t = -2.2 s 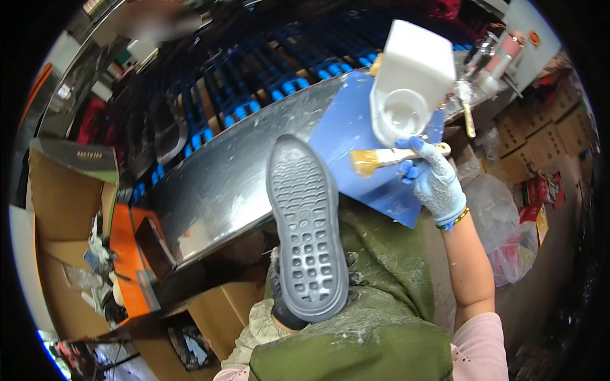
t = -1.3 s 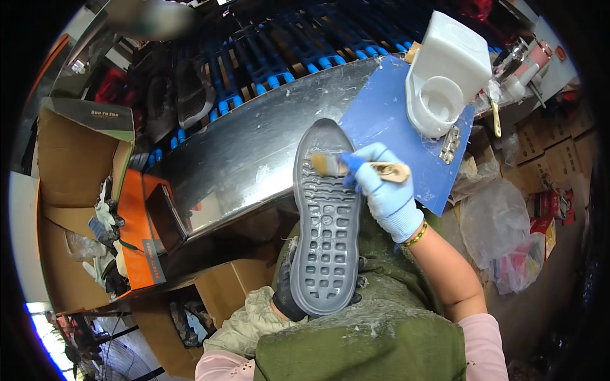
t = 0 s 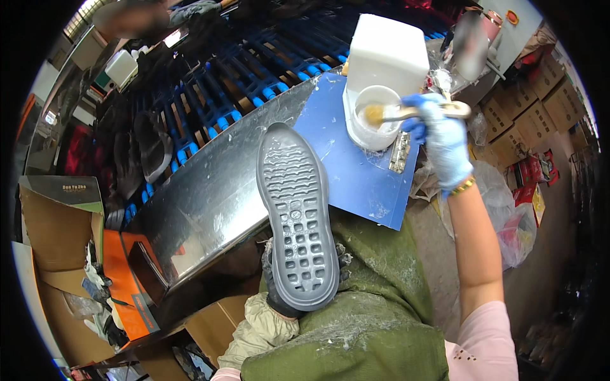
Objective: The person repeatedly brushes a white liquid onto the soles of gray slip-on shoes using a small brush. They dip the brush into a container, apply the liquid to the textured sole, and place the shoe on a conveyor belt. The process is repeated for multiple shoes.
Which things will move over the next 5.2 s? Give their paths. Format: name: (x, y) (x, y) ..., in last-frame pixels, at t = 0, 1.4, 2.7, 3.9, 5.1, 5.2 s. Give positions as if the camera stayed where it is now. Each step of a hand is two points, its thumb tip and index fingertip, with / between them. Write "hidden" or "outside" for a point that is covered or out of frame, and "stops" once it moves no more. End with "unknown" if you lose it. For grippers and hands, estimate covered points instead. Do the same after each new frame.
small wooden-handled brush: (415, 112) (424, 144) (311, 176) (366, 255) (385, 232) (381, 224)
gray shoe sole: (296, 217) (310, 227) (301, 247) (278, 221) (278, 221) (282, 230)
left hand: (282, 235)/(315, 225) (289, 235)/(333, 227) (280, 242)/(308, 228) (289, 232)/(316, 216) (298, 240)/(325, 226) (281, 243)/(313, 227)
right hand: (419, 97)/(405, 102) (428, 136)/(418, 136) (313, 181)/(298, 178) (356, 256)/(352, 252) (412, 216)/(381, 218) (400, 235)/(369, 224)

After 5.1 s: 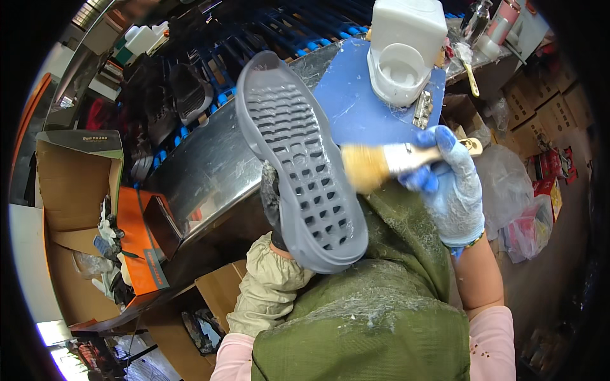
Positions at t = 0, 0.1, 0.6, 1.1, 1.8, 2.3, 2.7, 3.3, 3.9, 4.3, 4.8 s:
small wooden-handled brush: (410, 157) (405, 142) (351, 52) (406, 6) outside outside outside outside outside (425, 60) (449, 66)
gray shoe sole: (300, 164) (304, 172) (325, 213) (276, 182) (281, 158) outside hidden hidden hidden hidden hidden
gray shoe sole: (191, 92) (191, 92) (191, 92) (191, 92) (191, 92) (191, 92) (191, 92) (214, 94) (188, 125) (306, 222) (292, 197)
left hand: (320, 177)/(347, 169) (303, 180)/(336, 169) (280, 201)/(329, 189) (241, 222)/(286, 198) (255, 200)/(291, 173) outside (247, 23)/(236, 19) (216, 126)/(210, 127) (168, 150)/(157, 140) (243, 179)/(273, 158) (262, 218)/(309, 194)
right hand: (435, 139)/(405, 145) (425, 151)/(394, 145) (354, 79)/(335, 63) (407, 4)/(391, 2) outside outside outside outside outside (420, 53)/(413, 52) (449, 58)/(435, 60)

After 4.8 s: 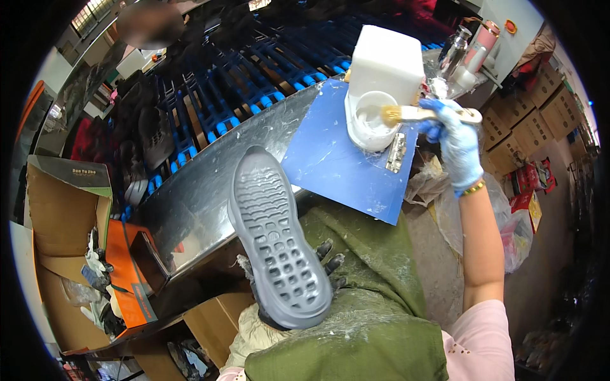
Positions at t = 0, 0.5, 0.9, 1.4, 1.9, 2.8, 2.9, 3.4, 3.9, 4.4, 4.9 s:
small wooden-handled brush: (429, 115) (271, 182) (277, 188) (296, 257) (318, 240) (356, 204) (340, 259) (350, 127) (419, 140) (351, 235) (331, 151)
gray shoe sole: (276, 238) (272, 253) (278, 255) (275, 238) (283, 219) (297, 210) (300, 206) (298, 211) (304, 224) (309, 224) (289, 235)
left hand: (248, 257)/(293, 237) (250, 268)/(286, 258) (259, 272)/(281, 265) (256, 259)/(266, 242) (279, 252)/(275, 244) (288, 226)/(317, 222) (294, 228)/(320, 218) (286, 225)/(314, 224) (294, 242)/(322, 232) (311, 247)/(328, 230) (275, 237)/(305, 225)
right hand: (430, 107)/(416, 109) (265, 180)/(268, 190) (268, 200)/(263, 202) (288, 256)/(288, 256) (299, 251)/(295, 249) (367, 193)/(352, 199) (344, 251)/(335, 250) (346, 143)/(345, 143) (424, 128)/(413, 127) (347, 232)/(339, 227) (320, 163)/(314, 156)

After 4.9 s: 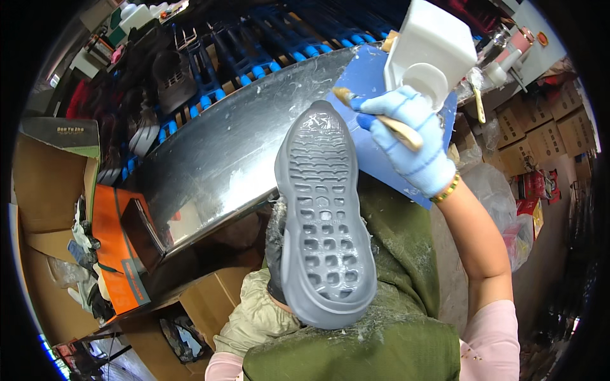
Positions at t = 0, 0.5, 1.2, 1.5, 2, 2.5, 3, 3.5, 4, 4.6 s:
small wooden-handled brush: (377, 117) (354, 89) (412, 196) (399, 234) (425, 236) (406, 228) (331, 112) (351, 86) (287, 338) (430, 4)
gray shoe sole: (323, 214) (310, 216) (322, 196) (297, 187) (259, 175) (291, 188) (327, 247) (341, 247) (331, 194) (262, 182)
left hand: (301, 215)/(337, 201) (283, 208)/(312, 195) (305, 205)/(335, 199) (291, 211)/(322, 194) (268, 223)/(300, 199) (293, 201)/(339, 193) (279, 219)/(328, 205) (273, 226)/(327, 203) (262, 224)/(322, 196) (208, 241)/(263, 207)
right hand: (363, 129)/(356, 120) (353, 103)/(345, 96) (399, 185)/(393, 184) (399, 228)/(396, 226) (417, 223)/(415, 225) (405, 225)/(397, 209) (324, 157)/(312, 147) (345, 133)/(329, 112) (326, 349)/(314, 350) outside

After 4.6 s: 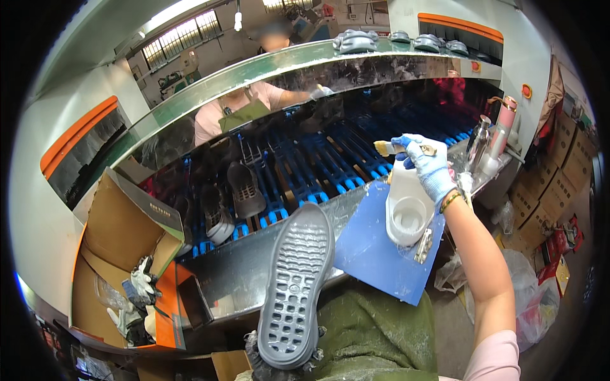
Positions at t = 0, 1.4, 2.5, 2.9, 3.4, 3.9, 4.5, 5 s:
small wooden-handled brush: (404, 149) (410, 146) (410, 143) (408, 187) (445, 216) (343, 263) (349, 265) (359, 286)
gray shoe sole: (216, 213) hidden (302, 255) (312, 296) (333, 292) (334, 295) (331, 301) (332, 300)
left hand: (255, 313)/(294, 300) (253, 214)/(238, 202) (288, 293)/(271, 272) (292, 323)/(315, 310) (317, 303)/(342, 298) (314, 310)/(339, 304) (314, 315)/(339, 311) (324, 310)/(339, 308)
right hand: (402, 142)/(396, 141) (411, 140)/(406, 136) (412, 136)/(405, 133) (411, 178)/(404, 177) (449, 208)/(440, 210) (337, 261)/(339, 265) (340, 270)/(336, 270) (350, 295)/(347, 296)

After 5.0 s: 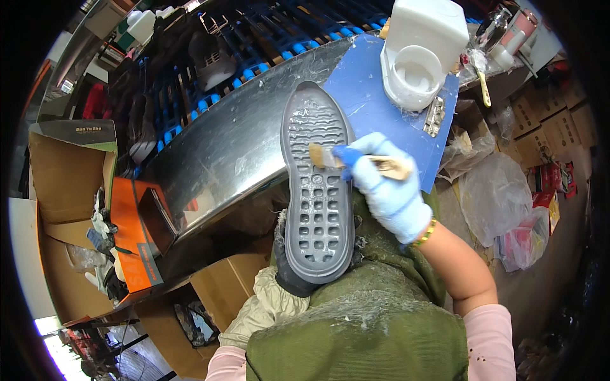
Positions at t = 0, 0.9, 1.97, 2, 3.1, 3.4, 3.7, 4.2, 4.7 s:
small wooden-handled brush: (358, 162) (463, 84) (444, 74) (441, 75) (352, 137) (362, 89) (371, 176) (394, 202) (400, 212)
gray shoe sole: (317, 183) (318, 166) (318, 173) (319, 174) (325, 206) (322, 207) (332, 190) (309, 173) (261, 150)
left hand: (308, 199)/(328, 195) (290, 188)/(331, 178) (295, 167)/(346, 159) (295, 170)/(345, 160) (309, 202)/(338, 191) (299, 202)/(326, 187) (305, 203)/(328, 187) (318, 181)/(354, 178) (265, 188)/(298, 164)
right hand: (346, 176)/(341, 178) (469, 79)/(456, 74) (437, 64)/(432, 67) (442, 65)/(435, 68) (349, 147)/(340, 140) (353, 99)/(348, 92) (365, 183)/(364, 182) (391, 201)/(387, 197) (393, 204)/(389, 208)

